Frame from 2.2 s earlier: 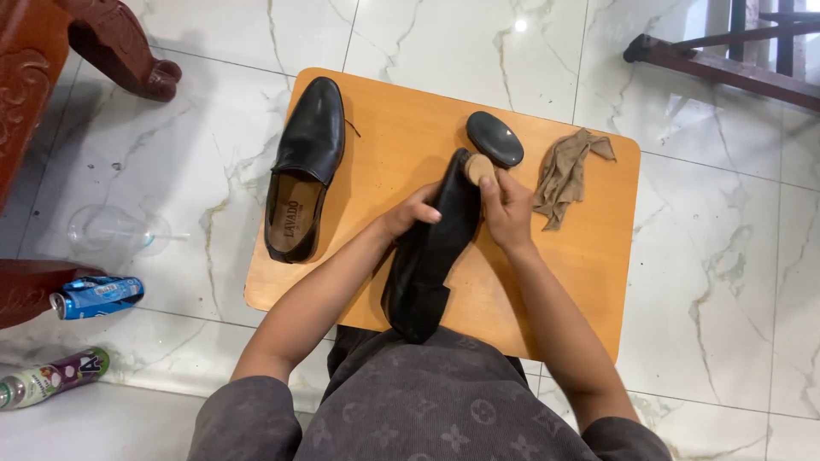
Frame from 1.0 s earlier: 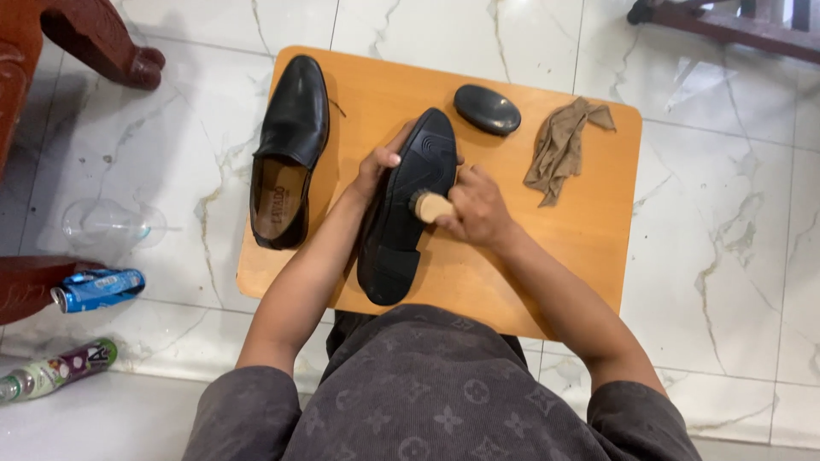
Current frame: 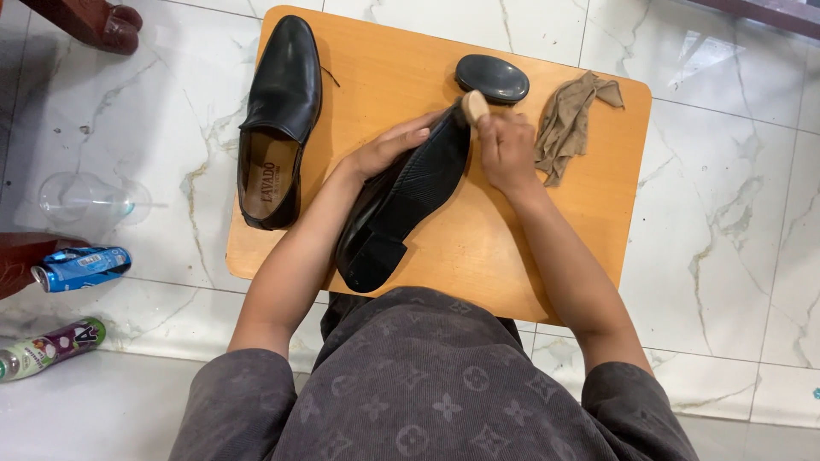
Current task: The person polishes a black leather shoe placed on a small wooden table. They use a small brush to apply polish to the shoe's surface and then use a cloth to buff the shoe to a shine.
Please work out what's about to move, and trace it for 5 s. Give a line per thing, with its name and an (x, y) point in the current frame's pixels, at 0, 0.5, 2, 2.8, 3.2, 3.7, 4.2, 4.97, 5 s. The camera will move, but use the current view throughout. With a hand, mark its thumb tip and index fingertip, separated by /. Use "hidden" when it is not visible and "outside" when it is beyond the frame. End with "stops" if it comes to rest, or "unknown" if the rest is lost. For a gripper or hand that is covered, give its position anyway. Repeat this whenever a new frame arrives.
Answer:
black leather shoe: (405, 199) (399, 198) (393, 180) (393, 180) (393, 180) (390, 185) (388, 189) stops
small wooden brush: (474, 109) (433, 180) (419, 197) (421, 190) (436, 158) (443, 147) (438, 155) (441, 160) (435, 165)
left hand: (426, 131)/(453, 112) (424, 130)/(447, 104) (397, 111)/(414, 75) (389, 110)/(411, 111) (393, 106)/(411, 112) (392, 109)/(416, 94) (391, 111)/(414, 98) (400, 113)/(420, 101) (399, 113)/(420, 101)
right hand: (482, 120)/(484, 141) (433, 194)/(458, 191) (418, 214)/(438, 197) (420, 204)/(440, 192) (439, 169)/(448, 181) (447, 158)/(451, 150) (444, 169)/(441, 156) (440, 173)/(447, 147) (435, 180)/(443, 153)

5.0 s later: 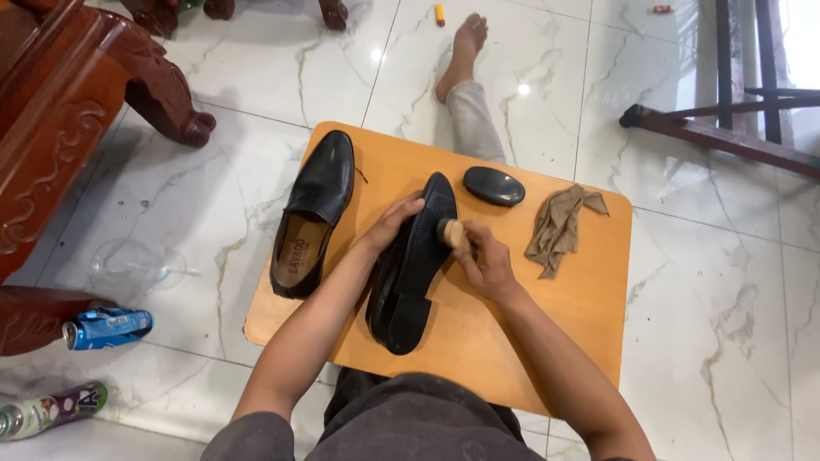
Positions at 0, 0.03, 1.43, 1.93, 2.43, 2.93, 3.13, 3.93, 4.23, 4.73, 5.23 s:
small wooden brush: (452, 234) (448, 238) (445, 238) (461, 214) (454, 219) (440, 241) (464, 204) (440, 232) (455, 215) (444, 232) (455, 209)
left hand: (420, 197)/(436, 189) (419, 196)/(436, 188) (412, 190)/(427, 182) (418, 193)/(436, 188) (415, 192)/(433, 186) (412, 192)/(430, 185) (414, 190)/(431, 184) (410, 191)/(426, 184) (413, 191)/(431, 186) (412, 192)/(429, 188) (401, 194)/(420, 195)
right hand: (452, 245)/(458, 224) (447, 251)/(455, 229) (451, 250)/(459, 243) (463, 231)/(472, 226) (459, 236)/(468, 233) (443, 253)/(455, 248) (464, 221)/(474, 217) (445, 248)/(456, 242) (458, 230)/(467, 226) (447, 247)/(458, 241) (460, 224)/(466, 221)

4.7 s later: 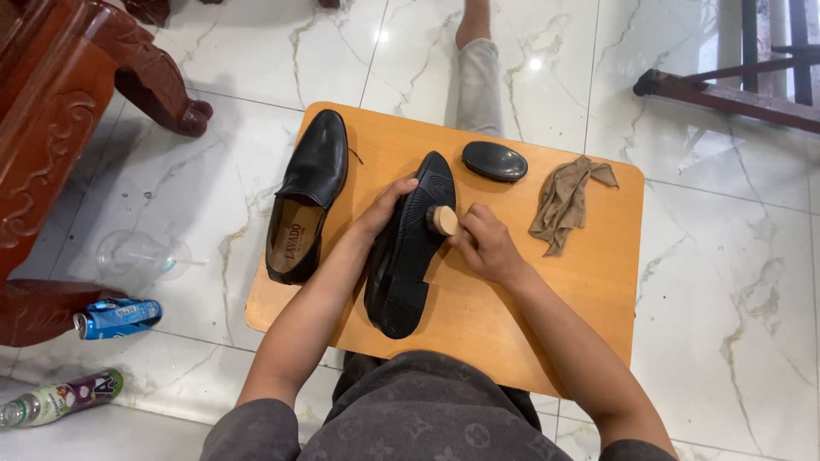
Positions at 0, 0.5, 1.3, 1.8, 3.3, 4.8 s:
small wooden brush: (443, 220) (455, 196) (463, 194) (465, 190) (462, 196) (469, 188)
left hand: (411, 180)/(429, 176) (402, 183)/(422, 184) (407, 187)/(426, 189) (408, 187)/(426, 190) (418, 196)/(438, 184) (422, 195)/(442, 189)
right hand: (446, 235)/(458, 229) (460, 212)/(466, 209) (466, 210)/(474, 207) (467, 206)/(476, 203) (465, 211)/(470, 211) (473, 204)/(477, 205)

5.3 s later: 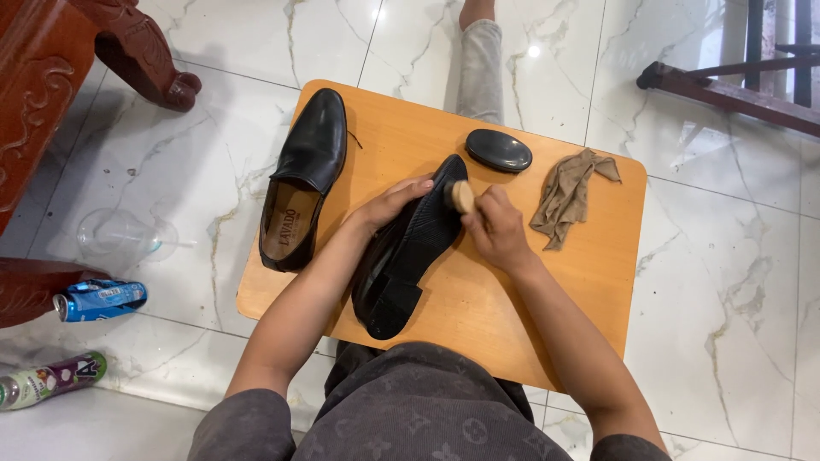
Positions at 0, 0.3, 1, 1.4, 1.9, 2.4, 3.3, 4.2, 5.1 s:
black leather shoe: (409, 248) (409, 251) (407, 256) (406, 259) (408, 257) (406, 252) (408, 242) (413, 229) (414, 230)
small wooden brush: (461, 197) (470, 188) (469, 194) (475, 187) (481, 176) (470, 183) (454, 205) (468, 184) (453, 204)
left hand: (428, 185)/(448, 177) (431, 189)/(451, 182) (432, 199)/(454, 188) (435, 207)/(456, 188) (433, 203)/(456, 188) (427, 192)/(450, 183) (421, 178)/(441, 162) (415, 171)/(435, 151) (414, 171)/(435, 156)
right hand: (461, 213)/(473, 210) (468, 205)/(478, 204) (467, 210)/(477, 211) (475, 202)/(479, 207) (482, 191)/(487, 198) (468, 200)/(475, 200) (453, 222)/(464, 217) (468, 203)/(478, 197) (455, 222)/(468, 214)

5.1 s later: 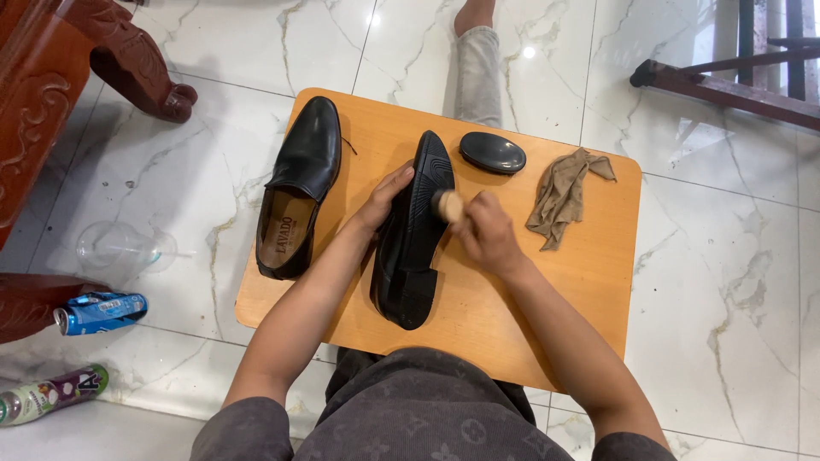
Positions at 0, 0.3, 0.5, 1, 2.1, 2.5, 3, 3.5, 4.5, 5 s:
small wooden brush: (448, 206) (462, 182) (444, 209) (464, 183) (461, 184) (456, 192) (444, 214) (460, 188) (461, 185) (448, 209)
right hand: (451, 223)/(464, 215) (461, 202)/(472, 198) (445, 222)/(458, 214) (461, 203)/(473, 202) (460, 203)/(470, 201) (456, 209)/(470, 210) (440, 231)/(455, 225) (459, 206)/(469, 206) (460, 203)/(470, 206) (448, 225)/(462, 221)

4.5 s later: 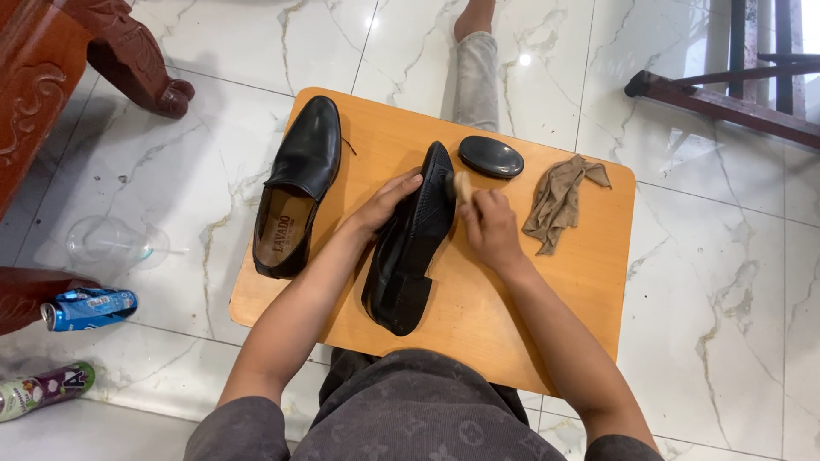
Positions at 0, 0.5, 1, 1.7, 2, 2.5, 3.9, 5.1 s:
black leather shoe: (409, 239) (407, 236) (406, 236) (403, 243) (401, 249) (402, 253) stops
small wooden brush: (461, 188) (448, 211) (449, 204) (463, 190) (463, 193) (468, 188) stops
left hand: (418, 179)/(437, 168) (410, 174)/(425, 152) (408, 174)/(426, 158) (410, 181)/(434, 167) (411, 199)/(438, 180) (415, 204)/(442, 188) (426, 219)/(452, 189) (428, 218)/(451, 185)
right hand: (460, 205)/(470, 209) (448, 227)/(462, 223) (447, 223)/(462, 220) (461, 208)/(471, 208) (462, 209)/(472, 210) (465, 205)/(475, 209) stops

